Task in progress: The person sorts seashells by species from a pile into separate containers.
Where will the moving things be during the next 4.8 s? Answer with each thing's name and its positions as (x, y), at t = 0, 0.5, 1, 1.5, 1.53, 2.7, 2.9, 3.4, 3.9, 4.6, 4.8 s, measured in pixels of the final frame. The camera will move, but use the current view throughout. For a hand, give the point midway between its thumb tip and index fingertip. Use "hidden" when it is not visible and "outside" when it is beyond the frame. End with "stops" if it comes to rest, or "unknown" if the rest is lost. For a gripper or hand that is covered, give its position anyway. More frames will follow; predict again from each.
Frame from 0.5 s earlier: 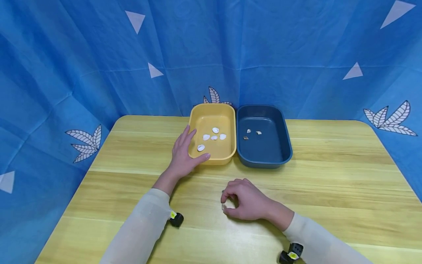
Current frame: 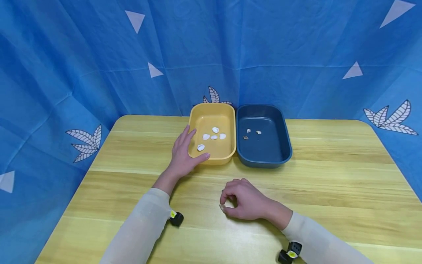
small tan spiral seashell: (222, 207) (222, 208) (223, 208) (222, 207) (222, 207) (244, 161) (251, 149) (258, 130) (258, 128) (255, 141) (255, 141)
right hand: (224, 206) (224, 207) (224, 207) (223, 206) (223, 206) (245, 162) (252, 150) (259, 130) stops

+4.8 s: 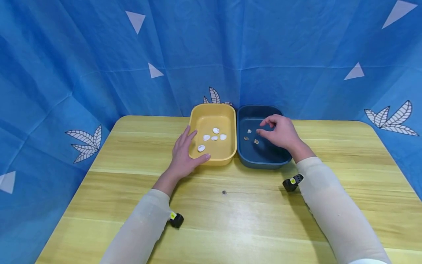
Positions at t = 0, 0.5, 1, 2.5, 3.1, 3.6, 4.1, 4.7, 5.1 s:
small gray and white seashell: (225, 192) (225, 192) (225, 192) (225, 192) (223, 192) (223, 193) (224, 194) (240, 173) (256, 149)
right hand: (260, 129) (258, 133) (249, 158) (228, 198) (224, 191) (224, 193) (225, 194) (241, 173) (257, 150)

